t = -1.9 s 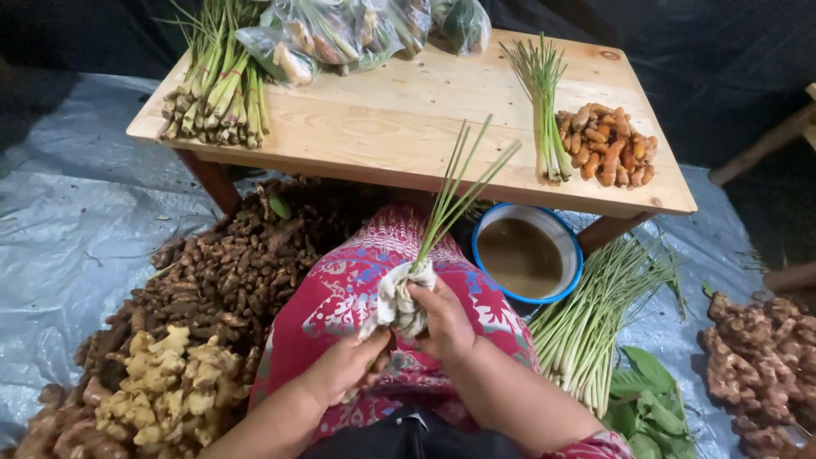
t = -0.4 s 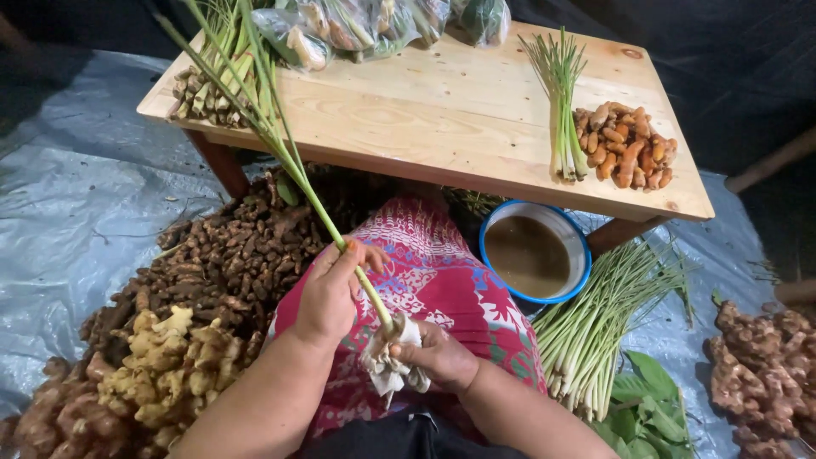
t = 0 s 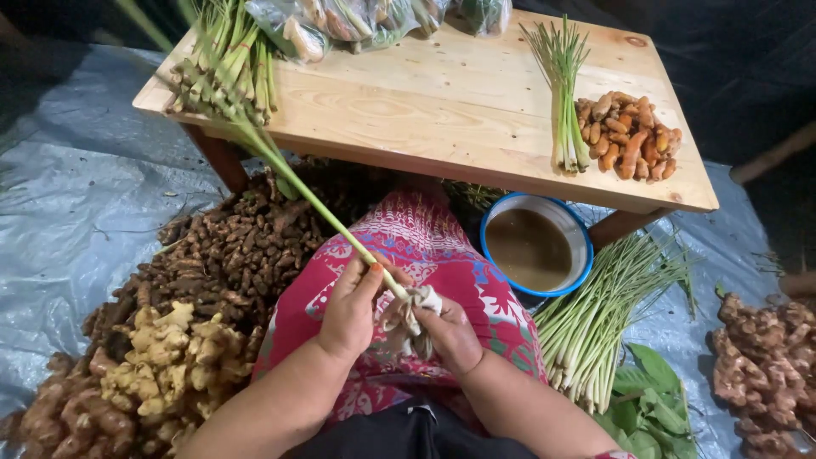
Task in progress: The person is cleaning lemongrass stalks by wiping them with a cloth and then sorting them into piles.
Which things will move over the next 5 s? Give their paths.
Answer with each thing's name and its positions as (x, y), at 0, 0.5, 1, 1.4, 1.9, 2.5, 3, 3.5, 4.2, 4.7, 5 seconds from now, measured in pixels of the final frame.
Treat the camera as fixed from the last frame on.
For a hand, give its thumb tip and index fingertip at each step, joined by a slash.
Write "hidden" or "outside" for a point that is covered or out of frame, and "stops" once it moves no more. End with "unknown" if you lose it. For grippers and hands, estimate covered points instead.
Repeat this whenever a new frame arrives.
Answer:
white cloth: (411, 321) (430, 279) (432, 291) (440, 298) (429, 301) (402, 273) (432, 296) (429, 285) (407, 294) (416, 305) (417, 320)
lemongrass stalk: (291, 176) (380, 212) (325, 183) (422, 219) (423, 219) (357, 196) (372, 196) (456, 202) (465, 218) (466, 221) (447, 214)
left hand: (375, 265)/(385, 265) (402, 296)/(407, 304) (372, 273)/(380, 277) (412, 314)/(409, 321) (410, 313)/(411, 321) (394, 290)/(401, 298) (389, 290)/(394, 297) (408, 315)/(421, 314) (417, 321)/(427, 327) (410, 318)/(419, 324) (393, 310)/(409, 313)
right hand: (412, 308)/(412, 311) (433, 290)/(434, 259) (457, 279)/(457, 276) (436, 276)/(439, 286) (436, 285)/(436, 283) (407, 329)/(413, 298) (443, 287)/(447, 278) (461, 298)/(442, 278) (427, 305)/(416, 283) (448, 305)/(449, 261) (438, 324)/(427, 301)

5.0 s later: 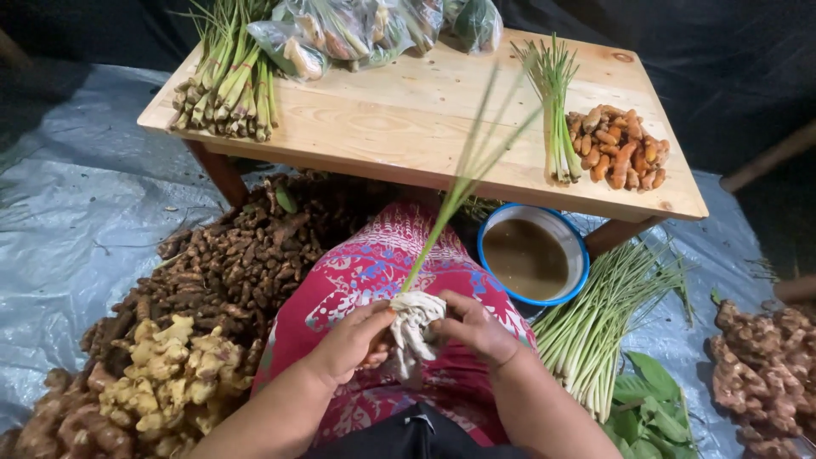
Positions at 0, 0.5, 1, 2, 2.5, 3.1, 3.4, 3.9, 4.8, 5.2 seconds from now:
white cloth: (414, 325) (437, 280) (404, 305) (413, 319) (403, 285) (393, 310) (397, 313) (443, 302) (539, 247) (416, 289)
lemongrass stalk: (442, 219) (410, 216) (388, 203) (407, 201) (414, 227) (450, 237) (462, 243) (473, 273) (368, 280) (456, 251)
left hand: (391, 315)/(406, 318) (387, 306)/(399, 314) (391, 311)/(399, 306) (391, 314)/(399, 315) (402, 322)/(414, 318) (410, 338)/(415, 341) (410, 340)/(421, 341) (407, 361)/(411, 369) (303, 373)/(310, 388) (392, 341)/(401, 352)
right hand: (436, 329)/(424, 306) (458, 291)/(461, 267) (419, 315)/(413, 309) (422, 326)/(409, 301) (402, 322)/(408, 270) (412, 315)/(400, 300) (415, 314)/(411, 296) (469, 279)/(462, 267) (579, 242)/(565, 217) (446, 298)/(428, 274)

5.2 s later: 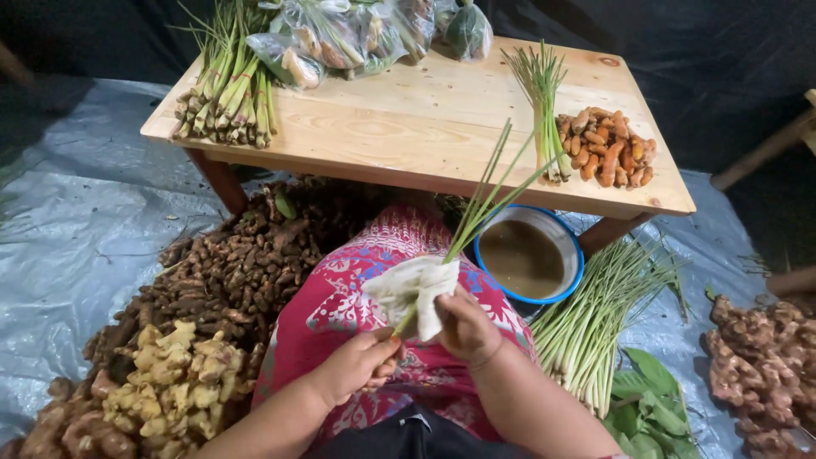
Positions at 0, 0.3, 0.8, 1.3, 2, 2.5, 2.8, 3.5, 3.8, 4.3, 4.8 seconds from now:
white cloth: (414, 291) (428, 292) (396, 316) (403, 332) (392, 353) (400, 350) (395, 350) (412, 304) (439, 292) (483, 273) (509, 264)
lemongrass stalk: (453, 252) (476, 239) (447, 219) (403, 221) (320, 198) (305, 187) (328, 190) (443, 240) (467, 270) (437, 320) (378, 264)
left hand: (392, 343)/(401, 353) (402, 361)/(402, 375) (393, 351)/(397, 371) (369, 299)/(380, 290) (360, 248)/(373, 266) (362, 248)/(370, 251) (383, 267)/(390, 276) (409, 324)/(416, 329) (412, 351)/(408, 370) (365, 384)/(359, 393) (336, 349)/(344, 364)
right hand: (444, 299)/(426, 276) (442, 305)/(444, 277) (407, 317)/(396, 300) (408, 328)/(397, 310) (392, 347)/(382, 334) (397, 339)/(391, 331) (398, 338)/(388, 328) (431, 314)/(419, 300) (458, 289)/(452, 272) (510, 267)/(503, 251) (542, 258)/(531, 237)

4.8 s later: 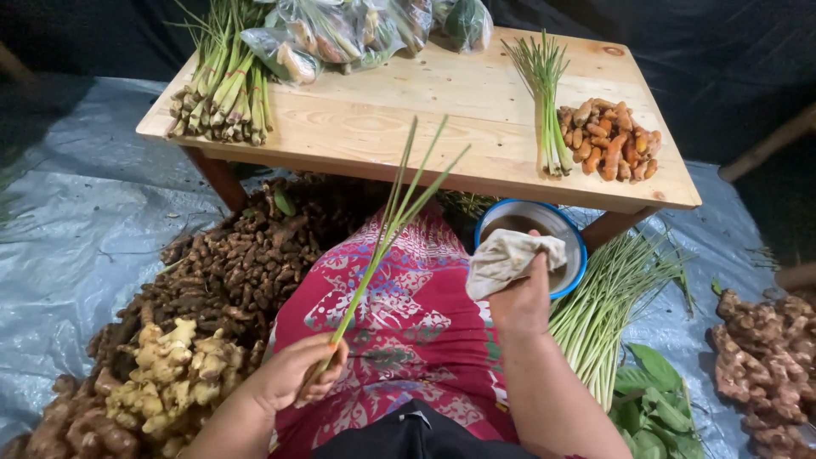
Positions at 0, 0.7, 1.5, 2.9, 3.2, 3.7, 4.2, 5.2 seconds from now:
white cloth: (507, 259) (446, 272) (456, 270) (449, 277) (487, 255) (417, 291) (528, 239) (427, 330)
lemongrass stalk: (375, 261) (496, 241) (516, 240) (497, 235) (539, 222) (476, 219) (467, 299) (421, 189)
left hand: (334, 347)/(343, 362) (392, 351)/(410, 340) (397, 347)/(402, 356) (403, 352)/(401, 354) (394, 357)/(385, 367) (403, 326)/(412, 336) (361, 380)/(363, 385) (412, 313)/(426, 301)
right hand: (541, 252)/(529, 231) (464, 266)/(462, 250) (480, 264)/(479, 245) (470, 266)/(469, 249) (507, 250)/(505, 234) (428, 294)/(423, 273) (562, 233)/(559, 218) (427, 339)/(417, 324)

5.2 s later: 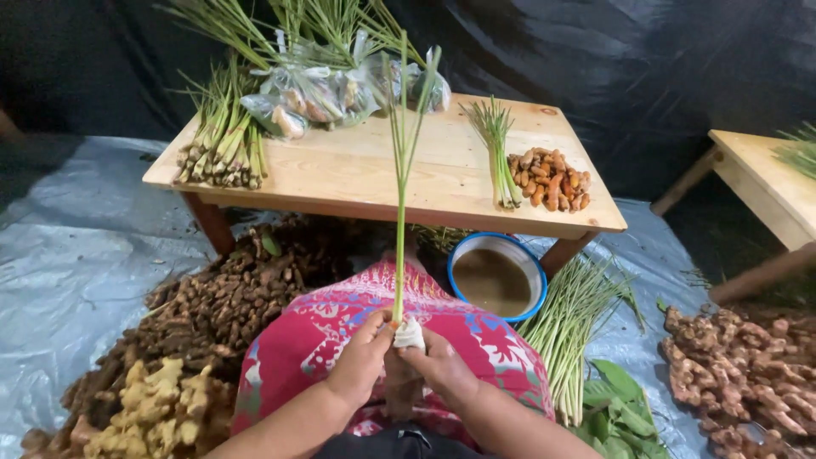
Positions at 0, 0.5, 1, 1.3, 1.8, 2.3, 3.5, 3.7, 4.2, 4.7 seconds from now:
white cloth: (407, 344) (472, 278) (490, 241) (490, 243) (484, 237) (487, 243) (432, 304) (489, 333) (577, 421) (577, 403)
lemongrass stalk: (400, 217) (480, 175) (494, 169) (495, 162) (493, 160) (494, 163) hidden hidden hidden hidden
left hand: (393, 327)/(406, 317) (454, 255)/(458, 236) (475, 205)/(477, 188) (484, 202)/(487, 182) (488, 195)/(489, 178) (485, 199)/(489, 177) (346, 283)/(350, 276) (394, 316)/(396, 313) (406, 335)/(408, 338) (402, 334)/(404, 338)
right hand: (407, 352)/(397, 340) (478, 268)/(468, 264) (489, 220)/(495, 224) (486, 243)/(494, 226) (485, 236)/(494, 217) (487, 244)/(496, 223) (450, 287)/(443, 277) (510, 299)/(493, 306) (588, 394)/(580, 385) (541, 372)/(547, 383)

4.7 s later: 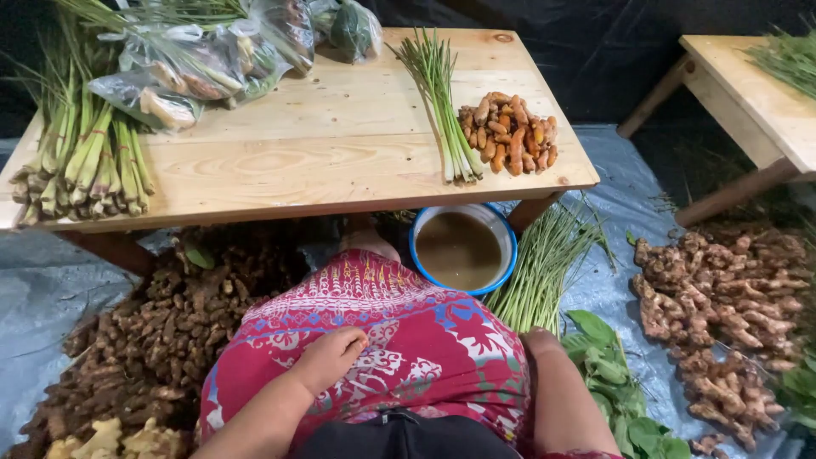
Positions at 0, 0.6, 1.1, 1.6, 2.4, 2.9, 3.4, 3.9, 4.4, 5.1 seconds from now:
white cloth: (558, 366) (555, 348) (419, 329) (344, 324) (404, 297) (487, 247) (373, 317) (357, 329) (356, 351) (363, 352)
lemongrass stalk: hidden (624, 280) (402, 246) (383, 250) (402, 307) (338, 283) (397, 253) (360, 233) (296, 242) (266, 217)
left hand: (361, 347)/(365, 349) (370, 348)/(374, 351) (386, 338)/(394, 337) (359, 349)/(371, 341) (349, 392)/(351, 399) (314, 381)/(322, 386) (367, 363)/(365, 334) (338, 359)/(346, 346) (338, 295)/(350, 311) (309, 258)/(322, 273)
right hand: (520, 336)/(527, 344) (564, 320)/(561, 322) (412, 297)/(411, 297) (371, 319)/(353, 299) (432, 267)/(419, 259) (516, 244)/(502, 226) (393, 286)/(379, 280) (367, 325)/(358, 316) (356, 342)/(346, 336) (371, 322)/(358, 324)

